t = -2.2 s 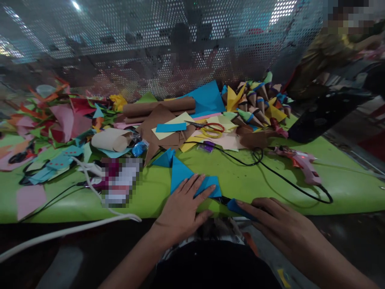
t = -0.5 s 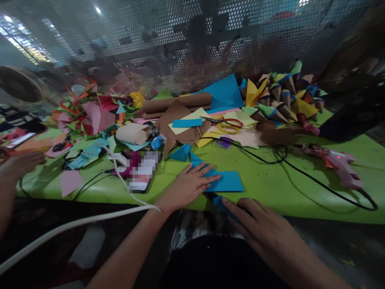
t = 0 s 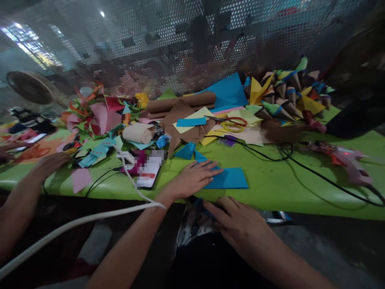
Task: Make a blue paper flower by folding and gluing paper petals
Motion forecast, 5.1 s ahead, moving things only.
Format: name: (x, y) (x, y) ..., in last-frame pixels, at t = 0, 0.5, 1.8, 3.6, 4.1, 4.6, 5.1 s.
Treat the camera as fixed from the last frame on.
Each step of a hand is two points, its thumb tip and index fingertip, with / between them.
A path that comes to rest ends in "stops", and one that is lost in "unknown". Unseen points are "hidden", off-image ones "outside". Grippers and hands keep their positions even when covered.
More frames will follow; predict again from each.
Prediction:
blue paper sheet: (219, 176) (217, 178) (216, 125) (232, 187) (233, 188) (229, 177) (228, 175)
blue utility knife: (203, 208) (253, 132) hidden hidden (250, 120) stops
left hand: (214, 179)/(224, 171) (215, 183)/(221, 164) (208, 124)/(205, 132) (222, 210)/(224, 184) (226, 232)/(231, 194) (209, 183)/(208, 176) (209, 179)/(209, 174)
right hand: (224, 220)/(206, 203) (257, 137)/(250, 123) unknown

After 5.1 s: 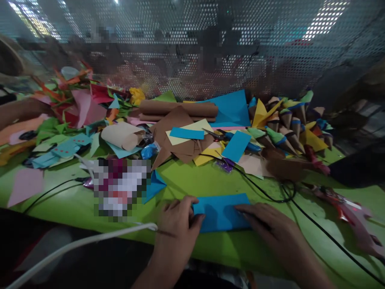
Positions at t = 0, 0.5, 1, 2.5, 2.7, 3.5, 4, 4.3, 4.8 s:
blue paper sheet: (221, 213) (220, 212) (221, 213) (220, 210) (220, 210) (220, 211) (217, 216) (215, 215) (210, 215)
left hand: (197, 213)/(198, 206) (197, 210)/(198, 211) (198, 209)/(198, 209) (209, 232)/(224, 219) (218, 248)/(228, 224) (208, 254)/(221, 228) (184, 241)/(193, 224) (188, 228)/(192, 201) (194, 215)/(191, 226)
right hand: (247, 214)/(235, 209) (245, 214)/(235, 207) (245, 216)/(235, 207) (244, 212)/(234, 206) (246, 211)/(235, 205) (252, 258)/(240, 228) (228, 223)/(219, 196) (227, 220)/(215, 196) (223, 214)/(211, 196)

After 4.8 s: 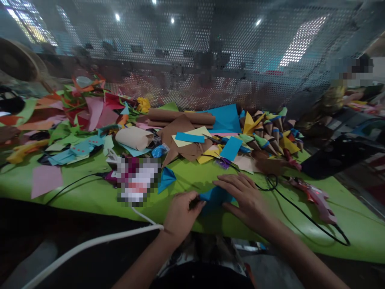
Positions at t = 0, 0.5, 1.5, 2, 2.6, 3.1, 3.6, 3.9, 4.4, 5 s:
blue paper sheet: (215, 198) (214, 191) (217, 195) (219, 190) (218, 191) (219, 191) (216, 191) stops
left hand: (202, 200)/(200, 208) (204, 195)/(195, 205) (197, 209)/(207, 205) (198, 188)/(198, 173) (199, 186)/(201, 179) (198, 187)/(203, 184) (209, 203)/(217, 192) (217, 220)/(218, 198) (198, 221)/(205, 198) (196, 220)/(201, 197)
right hand: (225, 198)/(215, 183) (225, 194)/(223, 197) (248, 209)/(236, 205) (238, 195)/(233, 180) (237, 196)/(228, 191) (237, 195)/(228, 189) (235, 198)/(228, 190) (230, 210)/(220, 196) (243, 225)/(235, 206) (228, 196)/(225, 174)

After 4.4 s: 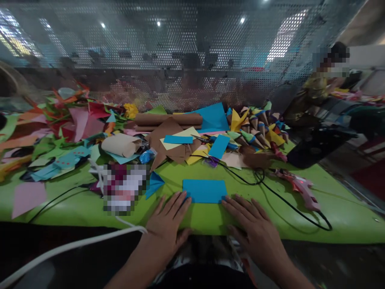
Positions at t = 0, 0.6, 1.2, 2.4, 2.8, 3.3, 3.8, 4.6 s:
blue paper sheet: (205, 191) (204, 190) (206, 188) (205, 158) (209, 159) (212, 163) (216, 167) (213, 166)
left hand: (187, 223)/(192, 199) (185, 221)/(189, 198) (188, 198)/(191, 173) (199, 158)/(196, 160) (205, 164)/(201, 159) (206, 165)/(204, 159) (191, 149)/(205, 157) (210, 162)/(207, 169)
right hand: (232, 222)/(222, 203) (217, 194)/(213, 173) (214, 196)/(208, 173) (216, 151)/(217, 140) (220, 148)/(223, 147) (223, 149)/(223, 149) (235, 150)/(232, 146) (223, 148)/(218, 145)

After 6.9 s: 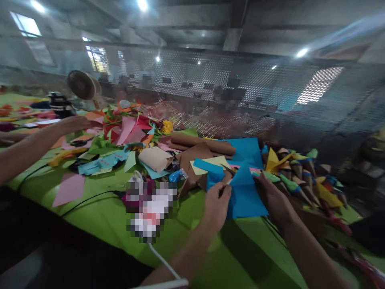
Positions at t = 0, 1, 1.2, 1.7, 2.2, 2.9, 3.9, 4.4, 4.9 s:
blue paper sheet: (242, 194) (241, 184) (242, 186) (243, 186) (244, 189) (242, 186) (243, 189) (242, 188) (242, 184)
left hand: (231, 186)/(233, 196) (229, 180)/(223, 188) (229, 181)/(225, 190) (229, 181)/(228, 189) (230, 183)/(230, 190) (227, 181)/(226, 188) (228, 185)/(228, 188) (229, 183)/(231, 184) (234, 187)/(235, 178)
right hand: (255, 174)/(240, 175) (259, 175)/(256, 179) (251, 179)/(256, 186) (240, 184)/(241, 191) (241, 184)/(241, 187) (236, 186)/(243, 196) (241, 183)/(245, 190) (239, 181)/(251, 197) unknown

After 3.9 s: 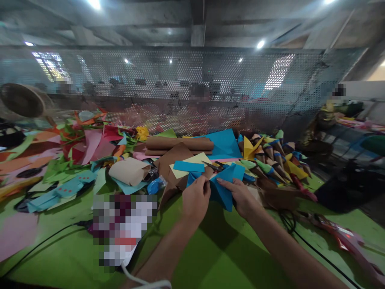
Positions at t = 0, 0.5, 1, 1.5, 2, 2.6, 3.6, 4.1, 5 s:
blue paper sheet: (221, 184) (220, 184) (220, 179) (221, 179) (218, 179) (216, 180) (217, 179) (219, 176) (217, 176)
left hand: (207, 184)/(208, 186) (207, 181)/(211, 181) (212, 185)/(213, 174) (214, 186)/(214, 178) (208, 189)/(208, 176) (204, 187)/(204, 175) (206, 189)/(207, 174) (208, 186)/(208, 174) (211, 188)/(215, 175)
right hand: (217, 179)/(223, 184) (214, 178)/(228, 191) unknown

